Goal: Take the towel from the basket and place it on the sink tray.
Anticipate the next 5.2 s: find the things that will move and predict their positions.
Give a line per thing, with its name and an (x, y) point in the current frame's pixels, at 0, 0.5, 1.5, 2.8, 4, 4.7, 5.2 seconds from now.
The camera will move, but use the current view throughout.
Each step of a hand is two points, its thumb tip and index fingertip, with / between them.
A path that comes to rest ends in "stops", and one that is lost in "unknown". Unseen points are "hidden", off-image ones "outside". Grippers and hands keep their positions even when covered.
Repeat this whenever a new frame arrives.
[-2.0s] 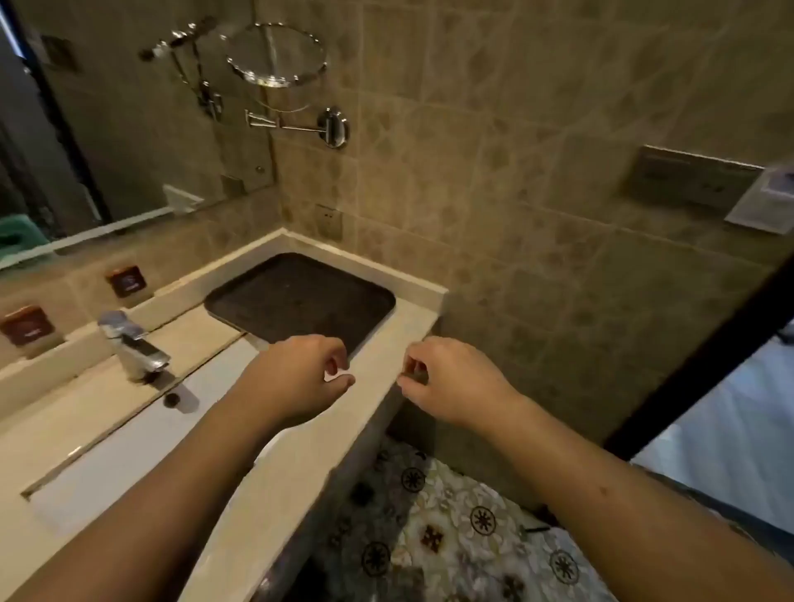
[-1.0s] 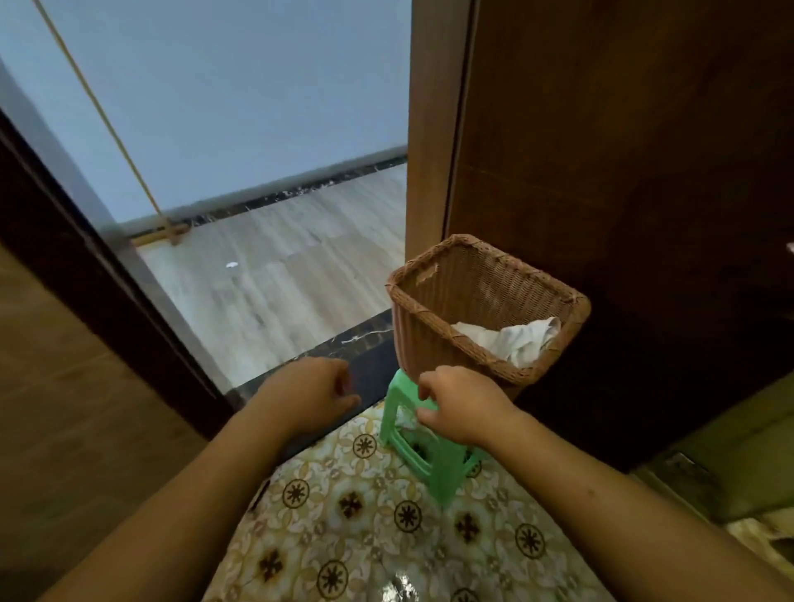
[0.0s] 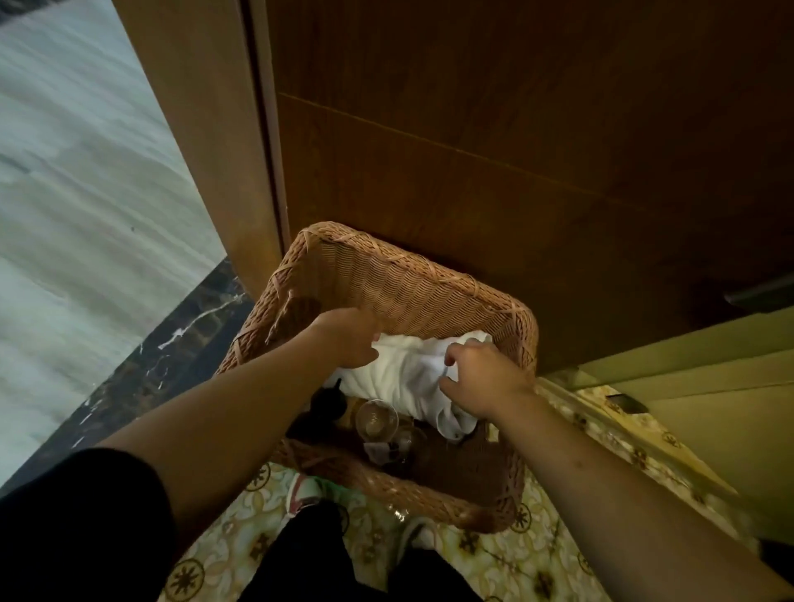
white towel: (412, 376) (412, 375) (402, 347) (402, 548) hidden hidden hidden
left hand: (377, 350)/(373, 334) (369, 346)/(373, 325) (355, 327)/(350, 322) outside unknown
right hand: (443, 375)/(447, 358) (418, 364)/(446, 339) (430, 339)/(432, 311) (483, 449)/(478, 386) unknown

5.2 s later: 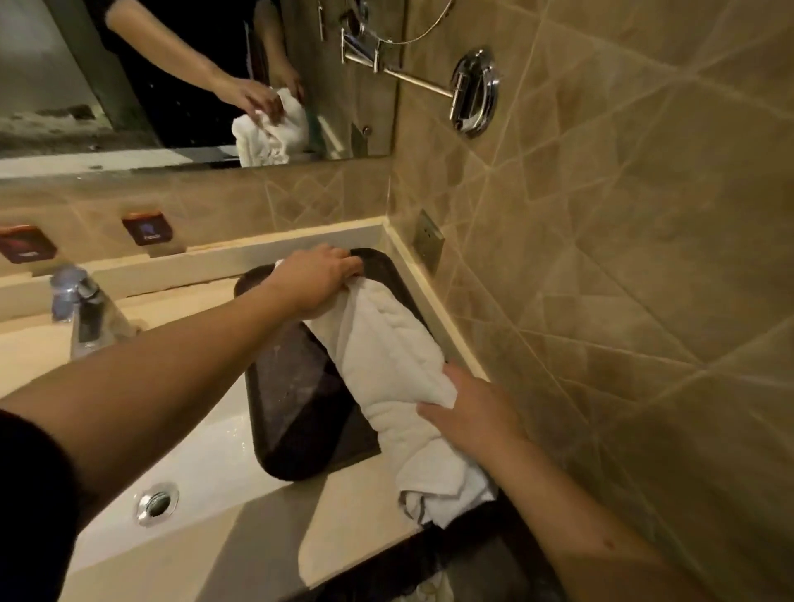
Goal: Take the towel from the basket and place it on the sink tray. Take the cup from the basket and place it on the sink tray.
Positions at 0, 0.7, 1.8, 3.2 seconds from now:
white towel: (387, 372) (396, 312) (420, 315) hidden
left hand: (346, 282)/(359, 266) (381, 249)/(366, 225) (398, 294)/(389, 265) unknown
right hand: (416, 399)/(433, 369) (418, 333)/(434, 311) (409, 406)/(401, 367) unknown

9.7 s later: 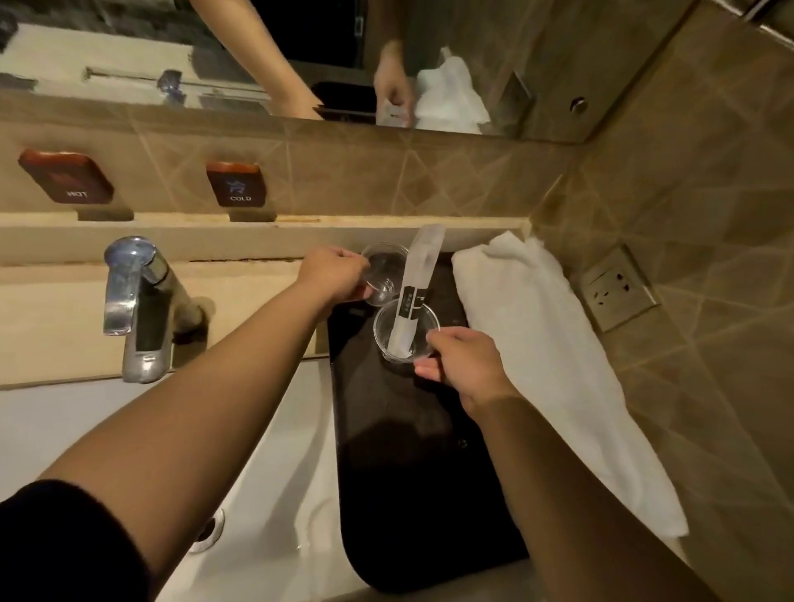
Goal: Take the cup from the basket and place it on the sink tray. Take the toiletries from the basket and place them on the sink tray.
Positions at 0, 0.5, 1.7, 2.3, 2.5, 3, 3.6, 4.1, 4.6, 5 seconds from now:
clear plastic cup with toothbrush packet: (406, 331) (403, 327) (398, 258) stops
left hand: (364, 270)/(366, 268) (366, 259)/(362, 264) outside unknown
right hand: (429, 336)/(425, 336) (422, 327)/(422, 327) outside unknown

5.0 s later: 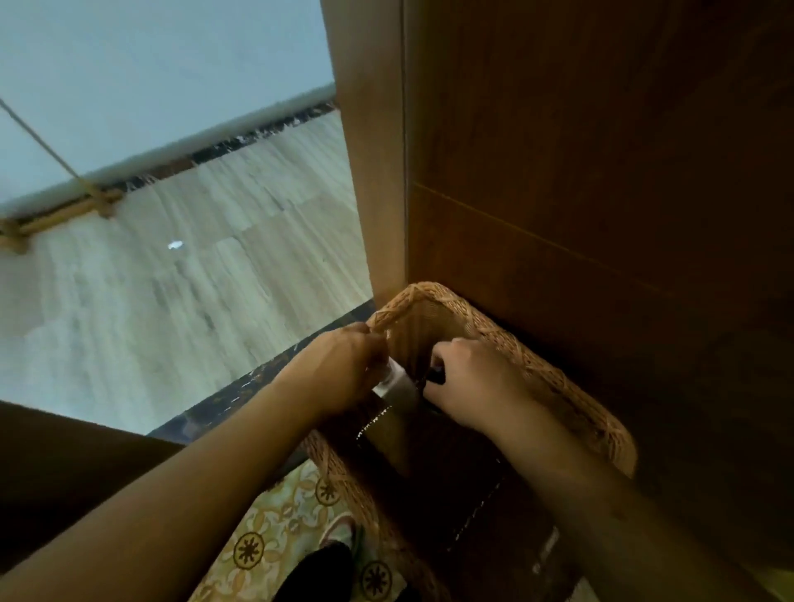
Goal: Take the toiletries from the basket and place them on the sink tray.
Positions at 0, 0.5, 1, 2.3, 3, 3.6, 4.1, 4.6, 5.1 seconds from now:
white pump bottle: (395, 385) (169, 474) outside hidden hidden hidden hidden hidden hidden
dark pump bottle with white label: (434, 376) (261, 448) outside hidden hidden hidden hidden hidden hidden
left hand: (383, 366)/(387, 359) (94, 453)/(94, 415) unknown
right hand: (416, 381)/(431, 376) (204, 420)/(217, 413) outside unknown

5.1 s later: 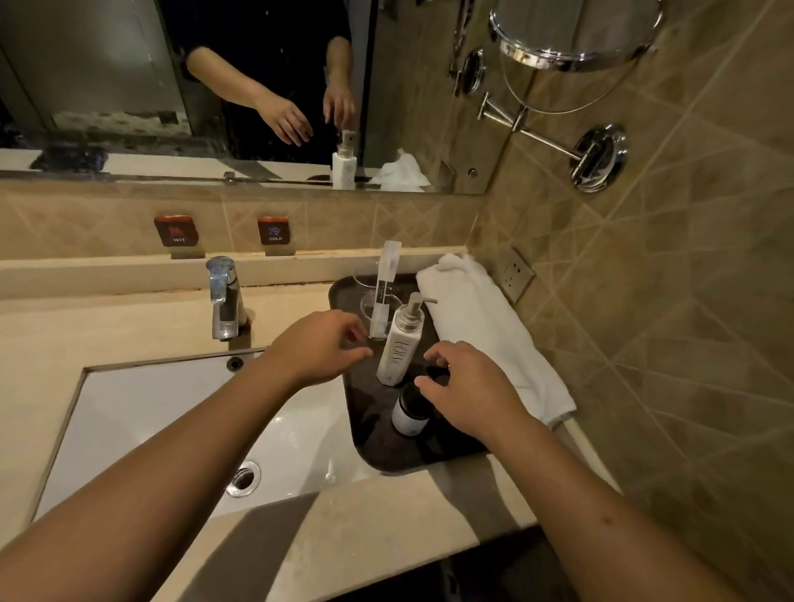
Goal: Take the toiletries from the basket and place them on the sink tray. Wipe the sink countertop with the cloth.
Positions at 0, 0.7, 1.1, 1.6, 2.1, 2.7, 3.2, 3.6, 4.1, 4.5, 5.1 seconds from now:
left hand: (371, 349)/(366, 338) outside outside outside outside outside outside outside unknown
right hand: (416, 376)/(423, 352) (278, 562)/(295, 540) outside outside outside outside outside outside outside outside outside

